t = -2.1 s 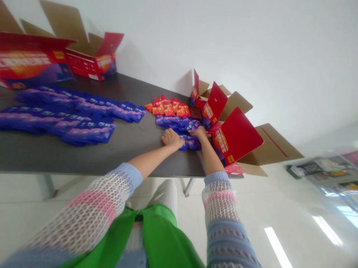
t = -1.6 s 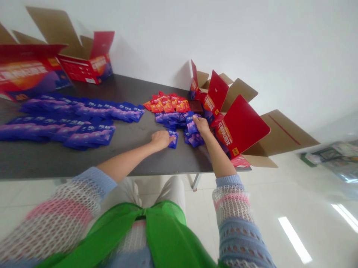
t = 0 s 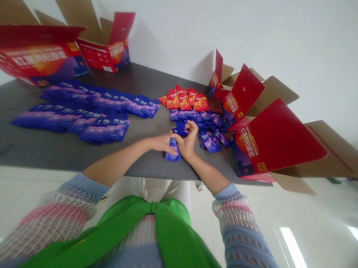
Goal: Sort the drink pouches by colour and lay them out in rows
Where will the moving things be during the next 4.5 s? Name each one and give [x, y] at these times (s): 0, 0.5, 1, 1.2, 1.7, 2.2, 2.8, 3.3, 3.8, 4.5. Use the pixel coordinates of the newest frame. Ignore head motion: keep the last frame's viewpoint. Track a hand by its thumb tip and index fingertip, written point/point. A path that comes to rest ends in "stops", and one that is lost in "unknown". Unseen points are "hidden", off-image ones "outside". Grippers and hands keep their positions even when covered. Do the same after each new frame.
bunch of blue drink pouches: [176, 141] [179, 127] [200, 135] [207, 137] [204, 139] [185, 128] [170, 125] [171, 125] [171, 125] [174, 126]
left hand: [175, 153]/[180, 142] [174, 141]/[179, 123] [175, 135]/[175, 123] [174, 134]/[175, 126] [173, 135]/[175, 131] [174, 143]/[177, 130] [173, 138]/[174, 127] [172, 137]/[172, 128] [173, 137]/[172, 126] [171, 141]/[178, 125]

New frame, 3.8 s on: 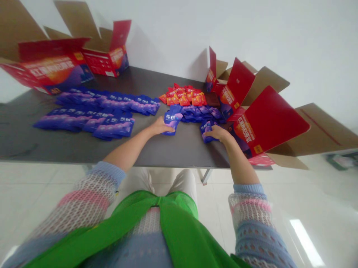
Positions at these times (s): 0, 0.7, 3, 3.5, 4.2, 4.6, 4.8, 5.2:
left hand: [175, 130]/[173, 121] [174, 135]/[179, 119] [174, 129]/[176, 120] [174, 131]/[178, 115] [168, 143]/[176, 124] [171, 134]/[178, 118] [170, 140]/[175, 116] [170, 138]/[175, 119]

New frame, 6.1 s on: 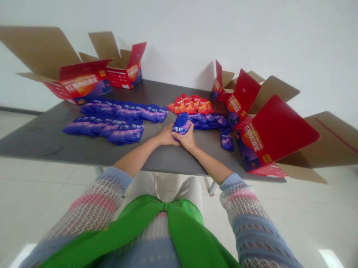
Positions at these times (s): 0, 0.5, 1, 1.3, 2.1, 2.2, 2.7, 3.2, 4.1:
bunch of blue drink pouches: [181, 127] [159, 125] [144, 131] [150, 134] [151, 134] [152, 134] [159, 132] [158, 134] [148, 129]

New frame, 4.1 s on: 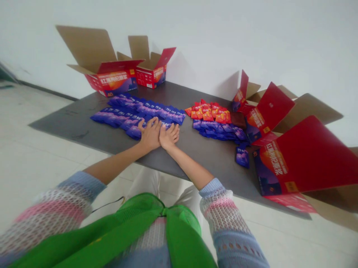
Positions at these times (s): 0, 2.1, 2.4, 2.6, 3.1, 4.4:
bunch of blue drink pouches: [242, 157] hidden hidden [224, 147] [201, 137] [200, 137]

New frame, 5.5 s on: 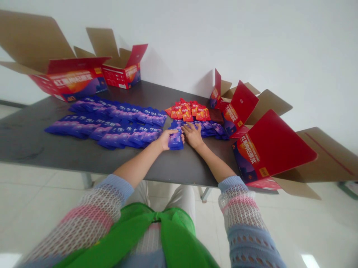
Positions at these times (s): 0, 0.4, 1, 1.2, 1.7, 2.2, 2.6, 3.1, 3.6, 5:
bunch of blue drink pouches: [176, 138] [177, 139] [173, 133] [172, 134] [171, 132] [175, 138] [175, 134] [184, 144] [188, 140] [197, 138]
left hand: [178, 131]/[184, 130] [172, 121]/[184, 130] [178, 132]/[183, 126] [175, 128]/[182, 125] [173, 124]/[181, 124] [168, 118]/[183, 130] [181, 131]/[184, 131] [186, 153]/[188, 139] [185, 154]/[185, 134] unknown
right hand: [185, 133]/[181, 128] [196, 133]/[189, 127] [193, 120]/[185, 120] [180, 125]/[178, 122] [175, 126]/[171, 125] [197, 126]/[189, 122] [172, 145]/[170, 143] [179, 145]/[186, 128] [182, 150]/[187, 127] [191, 136]/[193, 134]

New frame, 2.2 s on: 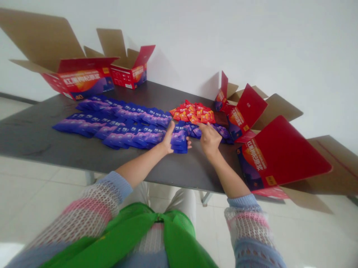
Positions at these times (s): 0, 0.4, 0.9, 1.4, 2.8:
bunch of blue drink pouches: [179, 140] [179, 136] [189, 146] [193, 143] [202, 141]
left hand: [173, 119]/[188, 133] [185, 133]/[189, 134] [190, 156]/[192, 142] [189, 156]/[189, 137] unknown
right hand: [202, 129]/[194, 125] [177, 147]/[174, 145] [183, 148]/[191, 130] [186, 153]/[192, 129] [195, 139]/[197, 137]

